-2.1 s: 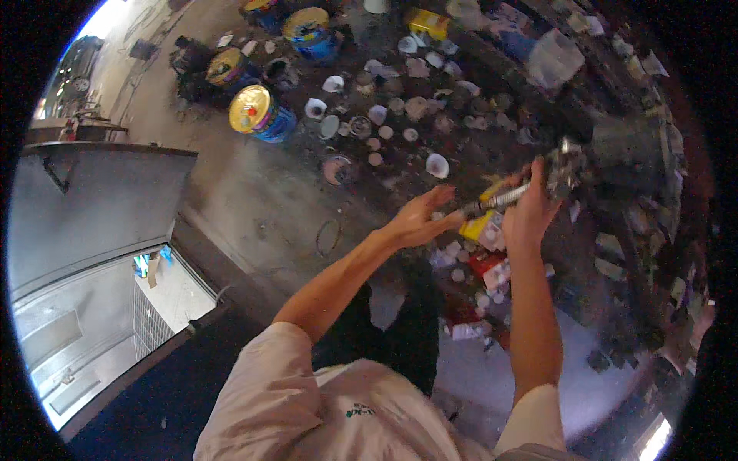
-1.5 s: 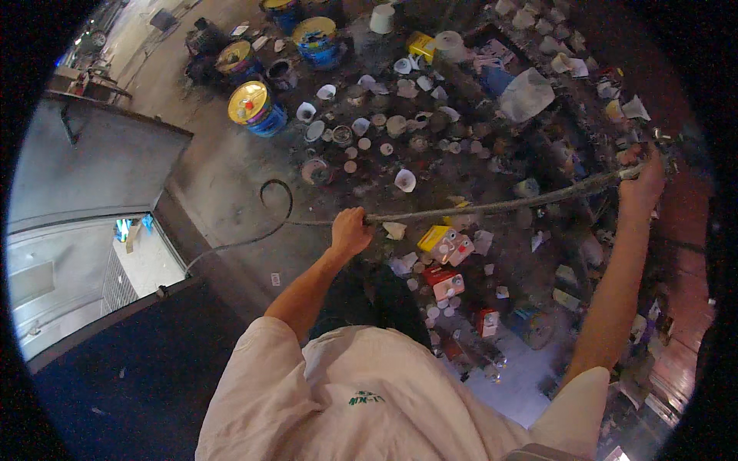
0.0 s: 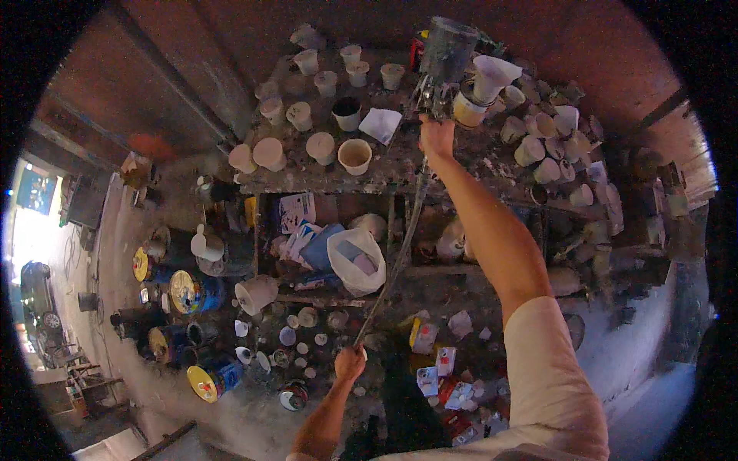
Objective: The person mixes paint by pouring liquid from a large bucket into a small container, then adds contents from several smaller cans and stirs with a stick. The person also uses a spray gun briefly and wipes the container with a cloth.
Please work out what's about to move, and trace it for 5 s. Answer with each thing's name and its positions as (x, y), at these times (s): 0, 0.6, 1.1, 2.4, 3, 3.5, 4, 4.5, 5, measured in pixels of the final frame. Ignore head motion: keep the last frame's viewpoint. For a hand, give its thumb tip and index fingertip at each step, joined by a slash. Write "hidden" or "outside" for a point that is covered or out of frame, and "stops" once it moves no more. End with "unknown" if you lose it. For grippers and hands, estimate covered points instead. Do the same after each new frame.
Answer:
spray gun with grey cup: (442, 71) (441, 66) (459, 82) (437, 85) stops
grey air hose: (381, 300) (390, 302) (389, 306) (353, 352) stops
blue wiping cloth: (322, 247) (322, 247) (322, 247) (322, 247) (322, 247) (322, 247) (322, 247) (337, 245) (337, 245)
left hand: (361, 346)/(352, 354) (379, 332)/(369, 340) (393, 321)/(385, 322) (375, 328)/(353, 320) (299, 406)/(277, 394) outside (279, 449)/(267, 444) (306, 375)/(294, 365) (307, 390)/(296, 380)
right hand: (420, 116)/(430, 115) (424, 110)/(434, 111) (461, 101)/(456, 105) (429, 138)/(451, 128) (450, 235)/(472, 219) (399, 358)/(411, 342) (338, 268)/(348, 261) (338, 242)/(345, 236) (337, 244)/(344, 239)

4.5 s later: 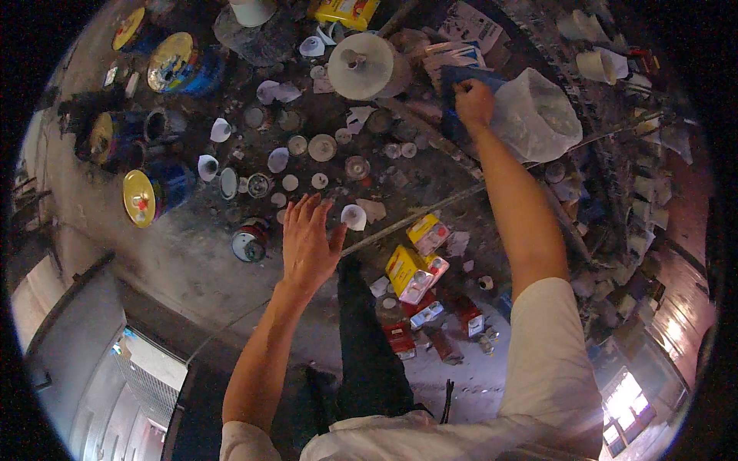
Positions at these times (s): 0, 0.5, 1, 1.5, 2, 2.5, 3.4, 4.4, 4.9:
blue wiping cloth: (464, 88) (464, 88) (463, 90) (366, 180) (233, 424) (140, 406) (59, 367) hidden hidden
left hand: (338, 227)/(325, 203) (320, 247)/(308, 226) (330, 247)/(318, 226) (363, 223)/(362, 195) (294, 347)/(290, 329) (179, 402)/(175, 391) (80, 383)/(69, 378) (51, 267)/(47, 256) (27, 204)/(31, 197)
right hand: (453, 85)/(463, 86) (452, 86)/(459, 87) (473, 81)/(473, 82) (433, 224)/(415, 181) (244, 403)/(235, 398) (138, 402)/(141, 388) (54, 366)/(56, 356) unknown

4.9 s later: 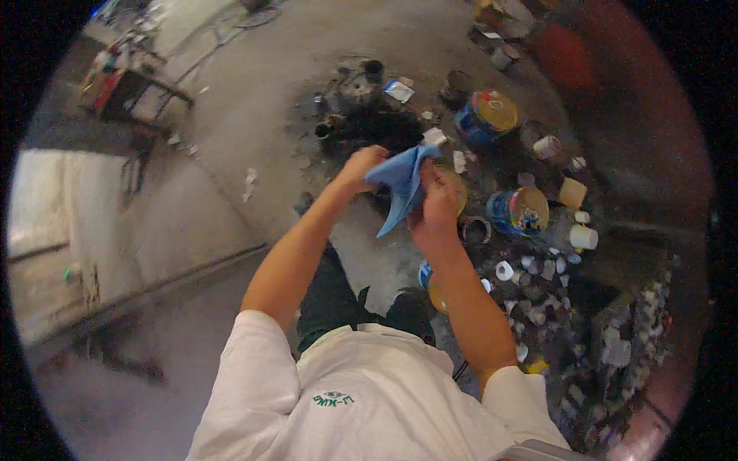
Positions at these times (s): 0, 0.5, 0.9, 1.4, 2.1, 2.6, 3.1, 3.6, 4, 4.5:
blue wiping cloth: (401, 181) (296, 134) (280, 151) (288, 140) (329, 156) (352, 178) (357, 175) (339, 178) (361, 183) (363, 194)
flat paint-stained stirring stick: (344, 91) (344, 91) (342, 95) (341, 89) (339, 89) (381, 179) (353, 198) (356, 196) (361, 191) (366, 205)
left hand: (389, 176)/(392, 172) (286, 135)/(289, 138) (275, 150)/(277, 154) (283, 139)/(286, 144) (321, 146)/(323, 155) (349, 157)/(352, 165) (360, 151)/(365, 159) (360, 161)/(365, 175) (377, 171)/(374, 176) (375, 173)/(372, 179)
right hand: (423, 161)/(408, 168) (326, 110)/(327, 113) (341, 87)/(343, 85) (331, 83)/(336, 82) (335, 84)/(340, 84) (362, 183)/(368, 186) (355, 194)/(353, 197) (352, 188)/(350, 193) (358, 182)/(357, 188) (360, 202)/(358, 205)

